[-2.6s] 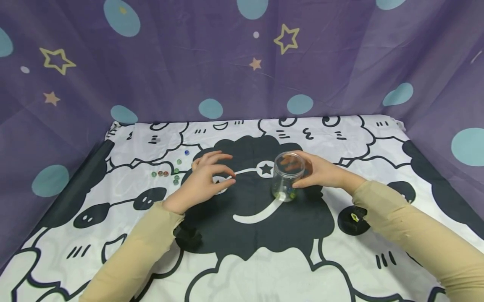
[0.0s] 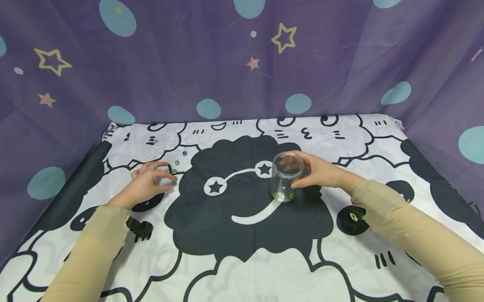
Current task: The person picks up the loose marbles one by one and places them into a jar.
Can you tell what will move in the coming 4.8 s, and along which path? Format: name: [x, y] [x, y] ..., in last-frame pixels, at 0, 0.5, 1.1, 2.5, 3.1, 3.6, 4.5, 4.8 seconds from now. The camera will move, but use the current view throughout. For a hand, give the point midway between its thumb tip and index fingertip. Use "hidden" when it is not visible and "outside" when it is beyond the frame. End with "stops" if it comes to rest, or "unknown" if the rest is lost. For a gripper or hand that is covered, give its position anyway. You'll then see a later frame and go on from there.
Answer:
teal glass marble: [173, 183] [173, 183] [171, 183] [167, 182] [169, 174] [182, 173] [212, 170] [217, 167]
left hand: [168, 185] [167, 185] [167, 187] [163, 184] [164, 177] [176, 176] [206, 173] [213, 171]

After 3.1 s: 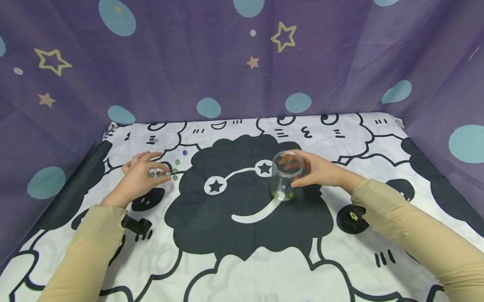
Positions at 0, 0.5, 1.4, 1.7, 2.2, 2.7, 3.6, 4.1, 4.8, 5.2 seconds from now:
teal glass marble: [169, 174] [182, 172] [212, 169] [217, 166] [233, 159] [253, 153] [286, 157] [287, 158] hidden hidden
left hand: [164, 177] [176, 175] [206, 172] [213, 170] [229, 163] [248, 157] [281, 160] [283, 162] [272, 163] [266, 164]

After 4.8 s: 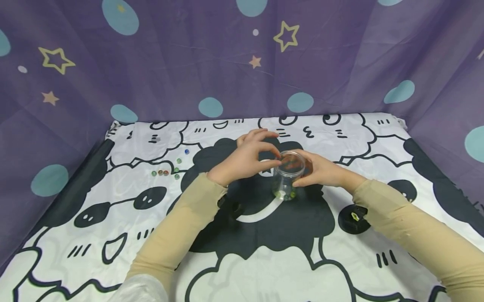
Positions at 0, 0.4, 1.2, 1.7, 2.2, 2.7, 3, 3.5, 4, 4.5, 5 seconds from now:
left hand: [274, 163] [268, 163] [248, 176] [233, 179] [220, 180] [208, 183] [194, 181] [176, 175] [173, 176] stops

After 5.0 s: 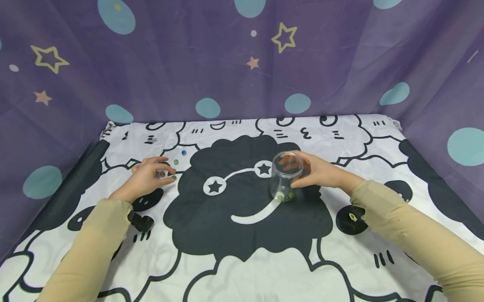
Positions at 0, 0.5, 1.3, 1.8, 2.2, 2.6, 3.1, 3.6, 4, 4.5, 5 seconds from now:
green glass marble: [174, 177] [174, 177] [172, 177] [171, 178] [171, 177] [170, 178] [168, 176] [173, 172] [186, 168] [206, 163] [231, 159]
left hand: [168, 179] [168, 178] [168, 180] [168, 183] [168, 183] [167, 182] [163, 180] [167, 175] [180, 172] [200, 166] [225, 164]

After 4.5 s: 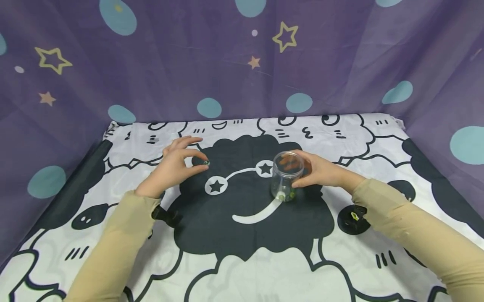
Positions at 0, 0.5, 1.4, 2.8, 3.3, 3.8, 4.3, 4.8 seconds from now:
green glass marble: [207, 163] [231, 159] [270, 153] hidden hidden hidden hidden hidden
left hand: [201, 165] [226, 163] [265, 156] [277, 162] [265, 167] [255, 178] [241, 184] [231, 186]

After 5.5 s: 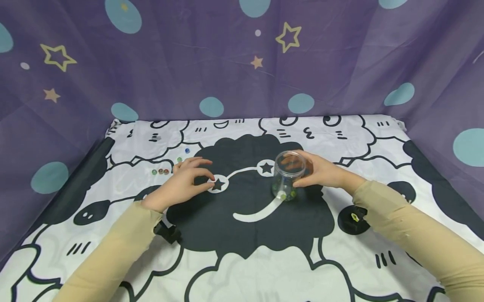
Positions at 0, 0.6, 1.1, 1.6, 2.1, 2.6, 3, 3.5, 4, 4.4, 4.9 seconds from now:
left hand: [208, 184] [189, 177] [176, 173] [172, 172] stops

